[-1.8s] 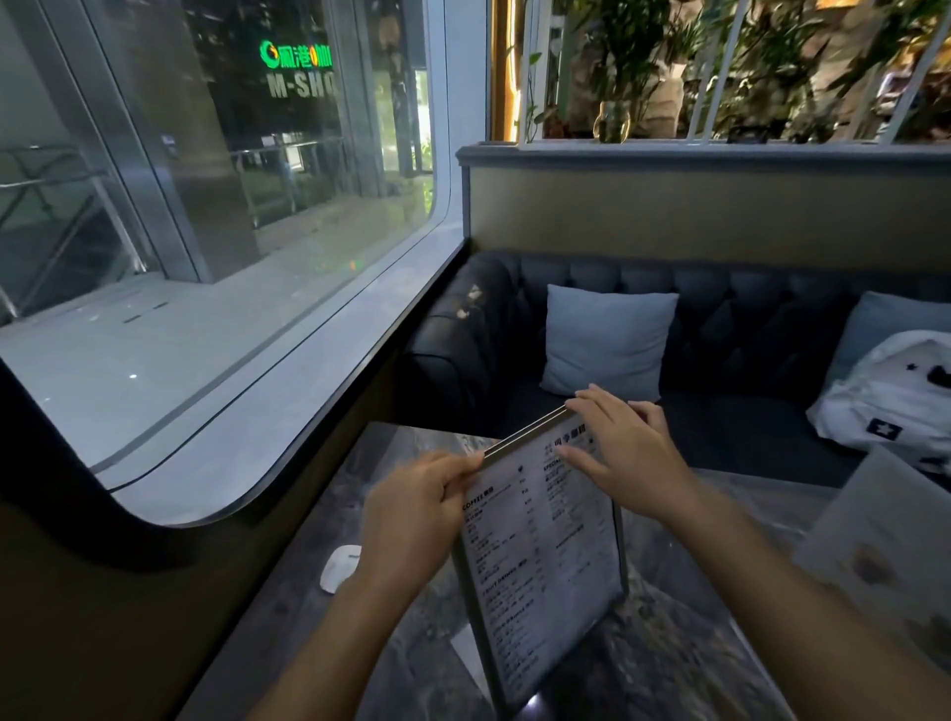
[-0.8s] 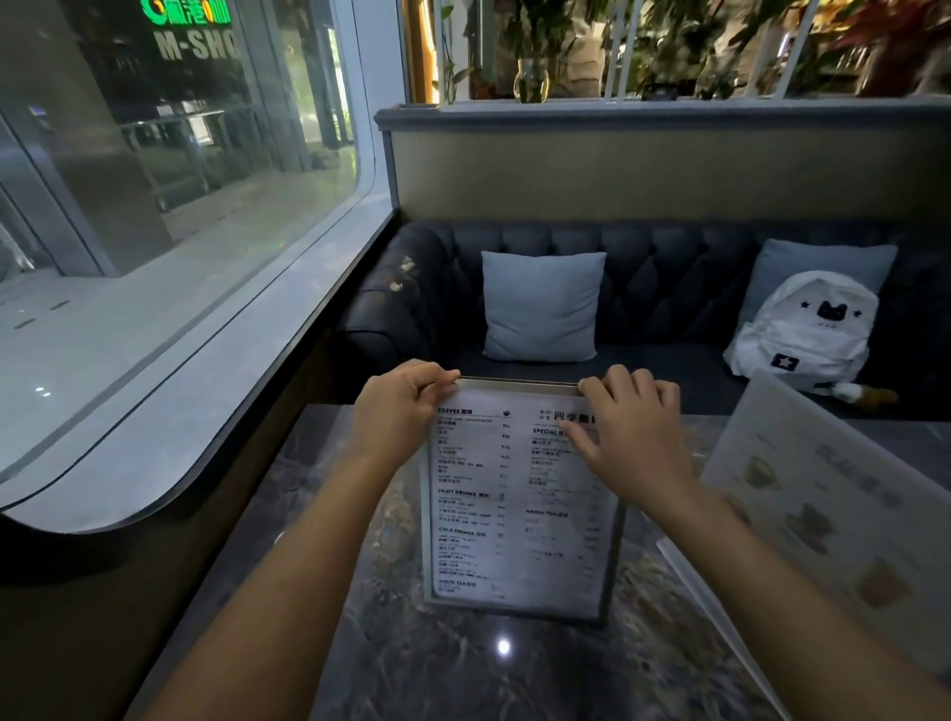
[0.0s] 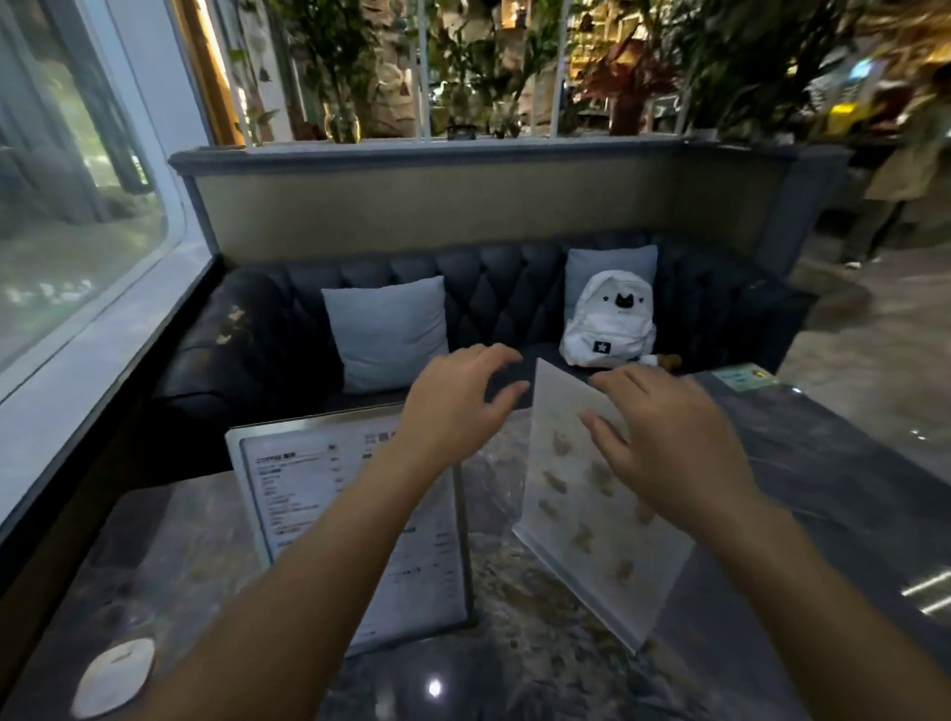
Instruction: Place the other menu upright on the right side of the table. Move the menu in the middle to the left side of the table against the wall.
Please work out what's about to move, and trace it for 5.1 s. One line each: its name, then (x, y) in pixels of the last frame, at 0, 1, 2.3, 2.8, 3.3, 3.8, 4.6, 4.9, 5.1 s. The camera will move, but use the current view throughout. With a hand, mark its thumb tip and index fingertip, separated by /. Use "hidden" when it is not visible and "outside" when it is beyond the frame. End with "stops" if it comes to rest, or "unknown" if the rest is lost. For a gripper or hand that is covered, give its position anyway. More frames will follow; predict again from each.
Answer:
left hand: (525, 379)/(518, 356) (593, 392)/(602, 394) (530, 413)/(535, 406) (443, 393)/(445, 386) (296, 403)/(291, 393) (257, 427)/(249, 421) (267, 539)/(282, 544) (268, 541)/(272, 539) (263, 545)/(269, 539)
right hand: (592, 421)/(599, 396) (715, 422)/(717, 431) (691, 401)/(686, 393) (592, 349)/(592, 334) (429, 408)/(434, 399) (436, 403)/(445, 403) (457, 500)/(452, 495) (462, 498)/(440, 509) (461, 496)/(441, 500)

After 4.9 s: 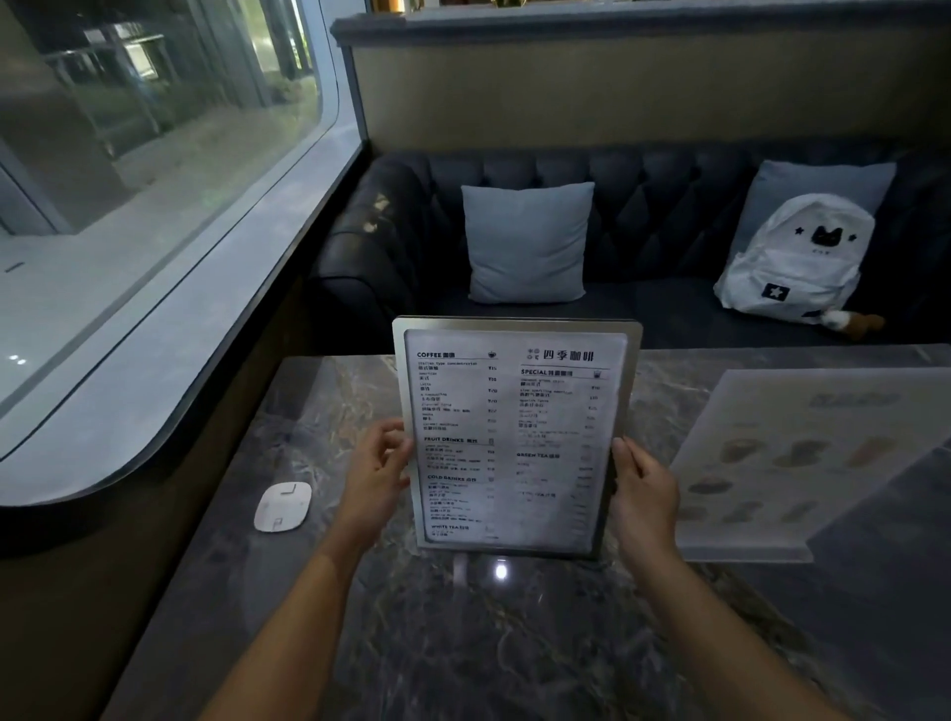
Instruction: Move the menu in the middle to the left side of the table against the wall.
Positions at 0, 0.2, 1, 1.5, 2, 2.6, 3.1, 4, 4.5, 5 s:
gray-framed text menu: (513, 437) (511, 439) (426, 476) (318, 527) outside outside outside outside outside outside
left hand: (416, 434)/(420, 433) (412, 436)/(418, 432) (324, 513)/(320, 495) (212, 604)/(201, 584) outside outside outside outside outside outside
right hand: (616, 437)/(591, 443) (615, 435)/(591, 433) (533, 455)/(526, 454) (442, 478)/(432, 476) (243, 575)/(226, 578) (170, 642)/(143, 641) (244, 680)/(253, 679) (240, 691)/(248, 672) (197, 676)/(212, 659) (175, 675)/(204, 665)

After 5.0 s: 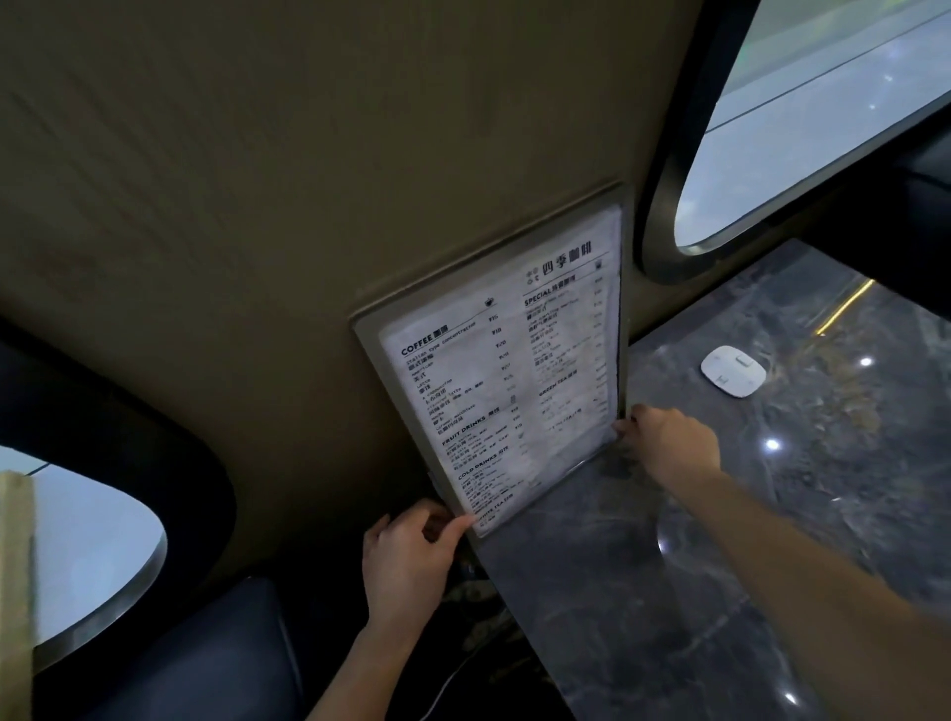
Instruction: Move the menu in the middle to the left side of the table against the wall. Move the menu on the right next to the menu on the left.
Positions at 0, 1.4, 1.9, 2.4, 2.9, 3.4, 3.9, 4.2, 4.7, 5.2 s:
gray-framed text menu: (510, 372) (482, 373) stops
acrylic stand with drink picture menu: outside outside outside outside outside (882, 340) (789, 326) (770, 302) (737, 272) (719, 265)
left hand: (473, 509)/(456, 517) outside outside outside outside (746, 339)/(786, 331) (699, 294)/(701, 303) (691, 245)/(693, 248) (690, 241)/(692, 244) (678, 232)/(677, 226)
right hand: (620, 419)/(637, 431) outside unknown

